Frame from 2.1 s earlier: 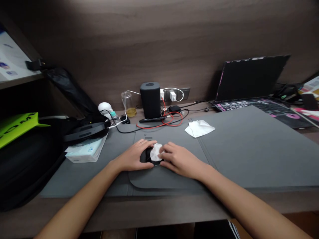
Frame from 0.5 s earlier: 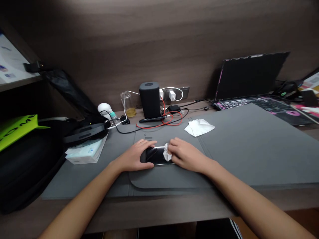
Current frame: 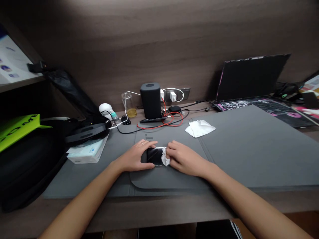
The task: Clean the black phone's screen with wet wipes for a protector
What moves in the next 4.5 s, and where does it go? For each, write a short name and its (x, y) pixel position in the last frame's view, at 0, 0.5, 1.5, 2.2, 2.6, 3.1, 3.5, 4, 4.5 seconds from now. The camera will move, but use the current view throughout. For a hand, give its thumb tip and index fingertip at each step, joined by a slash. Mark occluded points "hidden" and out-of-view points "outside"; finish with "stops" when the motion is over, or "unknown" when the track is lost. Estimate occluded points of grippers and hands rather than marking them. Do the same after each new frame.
crumpled white wet wipe: (165, 157) (164, 157) (168, 152) (160, 157) (158, 154) (157, 154) (154, 152) (148, 155) (148, 154)
right hand: (171, 156)/(171, 158) (170, 157)/(170, 159) (169, 157)/(169, 159) (166, 156)/(166, 158) (164, 156)/(163, 159) (164, 156)/(162, 158) (159, 167)/(156, 160) (156, 179)/(151, 162) (155, 179)/(149, 160)

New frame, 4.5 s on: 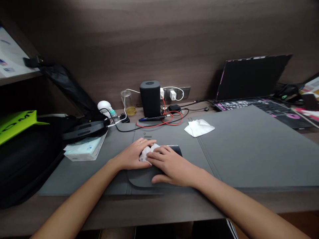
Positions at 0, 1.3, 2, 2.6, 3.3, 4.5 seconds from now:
crumpled white wet wipe: (147, 153) (158, 148) (156, 157) (160, 154) (164, 150) (163, 149)
right hand: (154, 178)/(148, 159) (158, 165)/(157, 158) (163, 162)/(162, 162) (168, 156)/(164, 157) (169, 155)/(167, 158) (168, 154)/(166, 155)

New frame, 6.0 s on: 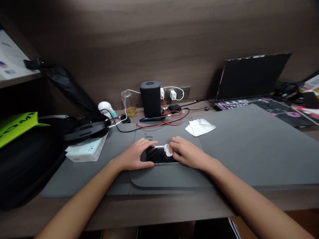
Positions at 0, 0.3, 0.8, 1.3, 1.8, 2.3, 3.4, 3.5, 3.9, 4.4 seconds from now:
crumpled white wet wipe: (168, 150) (169, 150) (166, 157) (164, 155) (165, 147) (153, 156) (149, 153) (154, 148) (147, 155) (146, 155)
right hand: (171, 154)/(170, 158) (172, 154)/(171, 158) (173, 155)/(173, 159) (169, 155)/(170, 159) (168, 153)/(166, 155) (160, 165)/(159, 160) (154, 173)/(153, 160) (155, 172)/(154, 159) (154, 174)/(154, 161) (153, 176)/(152, 160)

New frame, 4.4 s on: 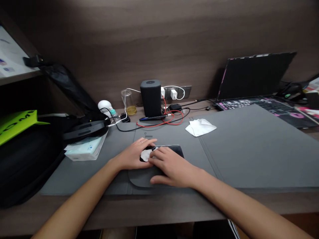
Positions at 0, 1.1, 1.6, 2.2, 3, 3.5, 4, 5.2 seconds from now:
crumpled white wet wipe: (146, 155) (147, 155) (145, 155) (152, 149) (156, 153) (156, 154) (163, 145) (158, 152)
right hand: (153, 176)/(152, 160) (154, 172)/(154, 161) (152, 175)/(150, 160) (152, 171)/(151, 156) (162, 157)/(163, 159) (162, 156)/(163, 159) (162, 153)/(163, 156) (163, 154)/(164, 155)

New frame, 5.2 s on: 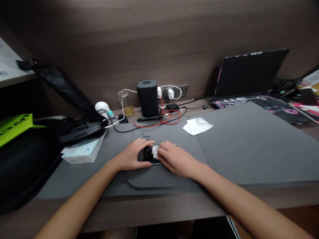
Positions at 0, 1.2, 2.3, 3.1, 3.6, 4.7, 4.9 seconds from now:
crumpled white wet wipe: (156, 151) (161, 149) (160, 147) (174, 133) (173, 134) (177, 132) (170, 144)
left hand: (152, 165)/(156, 143) (152, 165)/(156, 141) (151, 164)/(156, 140) (151, 164)/(156, 144) (151, 164)/(157, 147) (143, 141)/(145, 136) (145, 146)/(149, 144)
right hand: (160, 153)/(162, 155) (163, 152)/(165, 156) (166, 150)/(167, 152) (175, 137)/(175, 137) (170, 141)/(168, 139) (184, 134)/(179, 136) (177, 141)/(173, 144)

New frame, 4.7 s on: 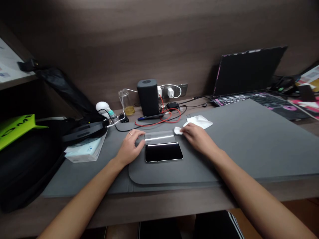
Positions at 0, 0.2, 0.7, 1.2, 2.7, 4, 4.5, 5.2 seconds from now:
crumpled white wet wipe: (178, 131) (171, 143) (168, 157) (169, 155) (149, 166) (153, 166) (167, 164) (164, 164)
left hand: (144, 139)/(147, 135) (146, 144)/(150, 142) (148, 146)/(153, 144) (148, 146)/(152, 144) (143, 139)/(149, 138) (146, 141)/(150, 142) stops
right hand: (184, 132)/(180, 134) (178, 139)/(174, 143) (171, 155)/(168, 160) (168, 152)/(170, 154) (152, 173)/(145, 157) (161, 170)/(149, 162) (165, 166)/(159, 165) (168, 171)/(165, 170)

